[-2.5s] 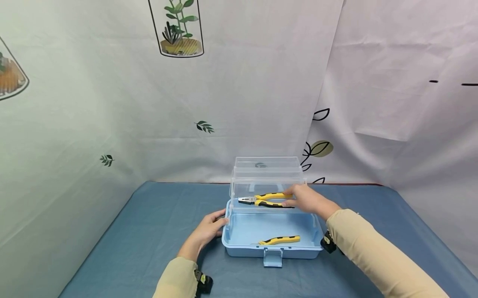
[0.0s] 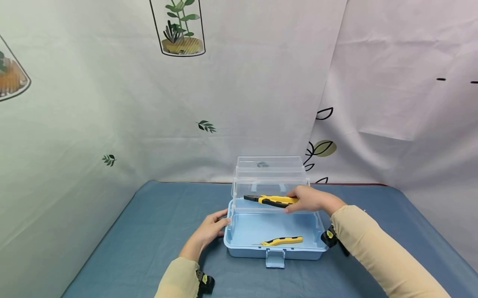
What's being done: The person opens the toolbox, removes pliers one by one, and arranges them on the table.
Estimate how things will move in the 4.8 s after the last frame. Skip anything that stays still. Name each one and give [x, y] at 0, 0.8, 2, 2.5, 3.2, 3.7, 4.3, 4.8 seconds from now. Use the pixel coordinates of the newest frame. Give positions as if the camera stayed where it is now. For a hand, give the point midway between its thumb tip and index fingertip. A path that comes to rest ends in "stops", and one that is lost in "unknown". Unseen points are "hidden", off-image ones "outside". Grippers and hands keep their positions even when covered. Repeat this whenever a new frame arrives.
yellow and black pliers: [272, 200] [272, 200] [273, 200] [275, 201] [277, 201] [280, 200] [282, 200] [286, 200]
right hand: [282, 208] [282, 208] [282, 204] [284, 204] [288, 204] [291, 205] [294, 205] [298, 205]

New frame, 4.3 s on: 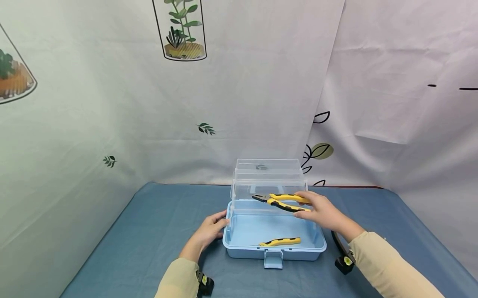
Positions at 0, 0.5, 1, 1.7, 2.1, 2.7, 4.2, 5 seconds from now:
yellow and black pliers: [281, 201] [284, 201] [288, 202] [296, 203] [302, 206] [310, 209] [323, 213] [331, 213]
right hand: [292, 205] [296, 206] [301, 207] [308, 209] [314, 213] [321, 218] [335, 222] [343, 224]

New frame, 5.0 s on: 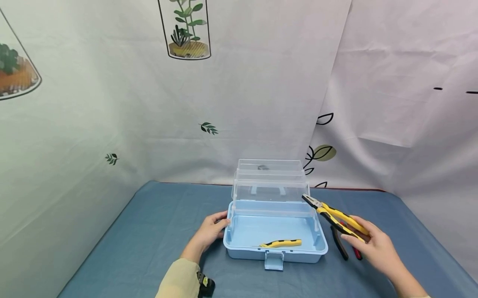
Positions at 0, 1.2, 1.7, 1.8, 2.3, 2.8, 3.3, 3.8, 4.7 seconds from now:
yellow and black pliers: [333, 215] [340, 219] [343, 221] [344, 221] [349, 223] [353, 223] [358, 222] [361, 222] [365, 226]
right hand: [346, 227] [353, 233] [356, 235] [356, 235] [362, 237] [367, 238] [371, 236] [376, 236] [379, 239]

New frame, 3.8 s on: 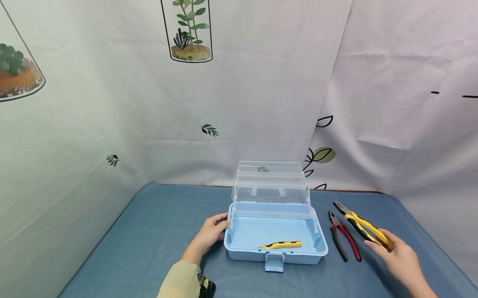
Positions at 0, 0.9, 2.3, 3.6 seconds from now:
right hand: [375, 237] [378, 240] [370, 246] [367, 249]

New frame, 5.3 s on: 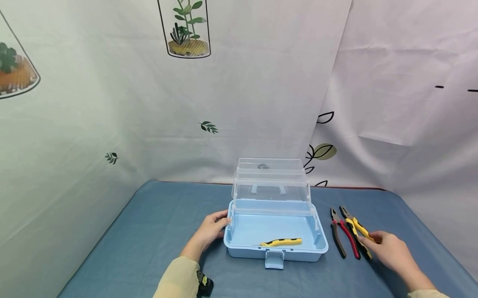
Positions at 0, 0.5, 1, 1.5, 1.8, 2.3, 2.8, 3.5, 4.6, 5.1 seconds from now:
right hand: [362, 241] [359, 236] [349, 232] [339, 229] [332, 229] [324, 225] [312, 225] [297, 228] [285, 233] [285, 241]

